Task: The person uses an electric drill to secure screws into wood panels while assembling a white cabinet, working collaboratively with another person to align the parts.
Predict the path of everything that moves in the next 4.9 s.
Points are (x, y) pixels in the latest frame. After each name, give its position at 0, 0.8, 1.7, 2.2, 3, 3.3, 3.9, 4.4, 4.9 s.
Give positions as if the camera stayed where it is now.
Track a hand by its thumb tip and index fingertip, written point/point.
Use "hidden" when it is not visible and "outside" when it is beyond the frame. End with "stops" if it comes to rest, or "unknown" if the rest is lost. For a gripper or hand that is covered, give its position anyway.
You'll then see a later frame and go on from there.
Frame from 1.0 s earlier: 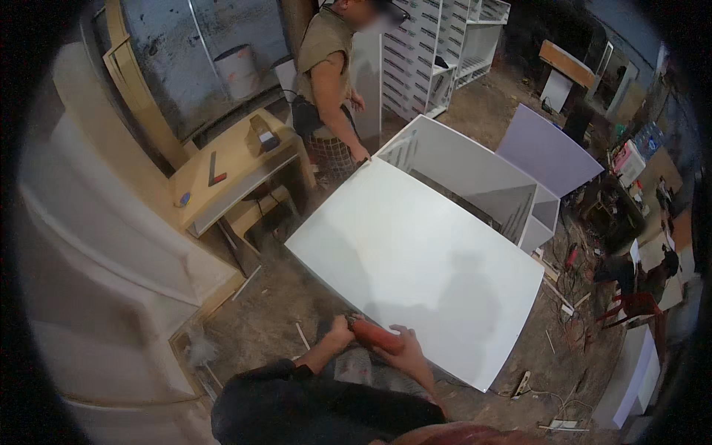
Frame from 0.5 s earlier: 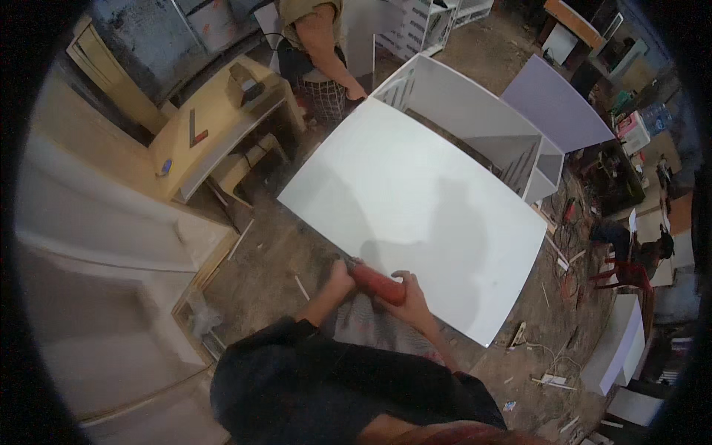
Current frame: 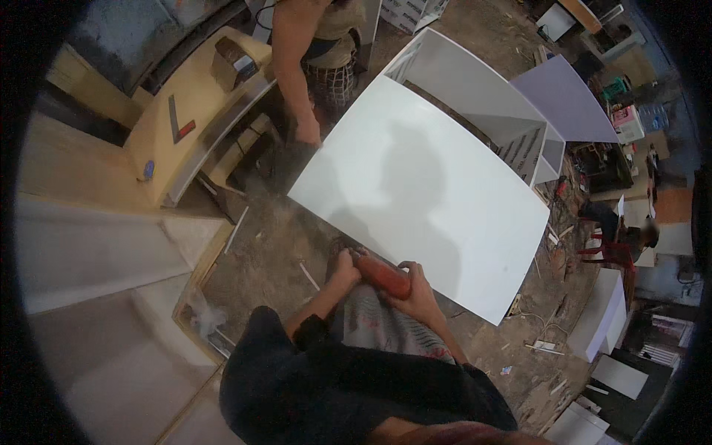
orange-red electric drill: (383, 275) (362, 270) (358, 269) (391, 276) (416, 292) (417, 297) (455, 325) (533, 352) (554, 370)
small metal screw: hidden hidden hidden hidden hidden hidden hidden (534, 297) (571, 334)
left hand: (347, 249)/(356, 246) (334, 243)/(342, 244) (330, 223)/(341, 225) (366, 219)/(377, 226) (389, 227)/(401, 232) (387, 234)/(396, 238) (422, 234)/(431, 248) (525, 283)/(534, 280) (571, 328)/(574, 324)
right hand: (386, 293)/(404, 264) (353, 292)/(362, 262) (368, 302)/(366, 261) (407, 313)/(419, 278) (435, 332)/(450, 299) (432, 332)/(448, 297) (451, 356)/(473, 324) (533, 381)/(540, 354) (552, 390)/(559, 369)

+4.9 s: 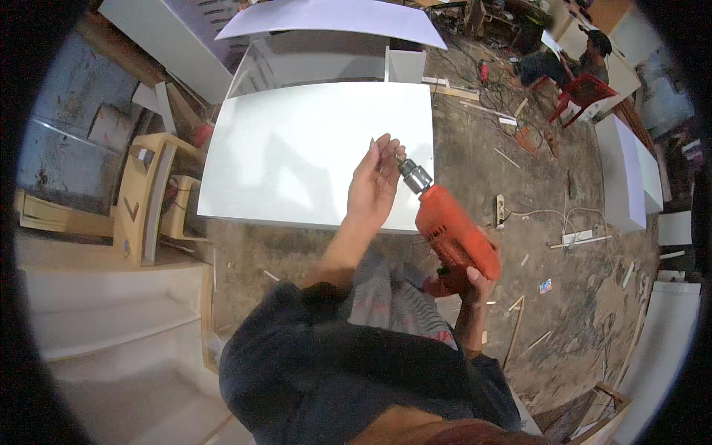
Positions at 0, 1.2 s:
orange-red electric drill: (454, 234) (469, 206)
left hand: (369, 147)/(387, 140) (394, 152)/(410, 147)
right hand: (469, 271)/(483, 231) (494, 228)/(494, 198)

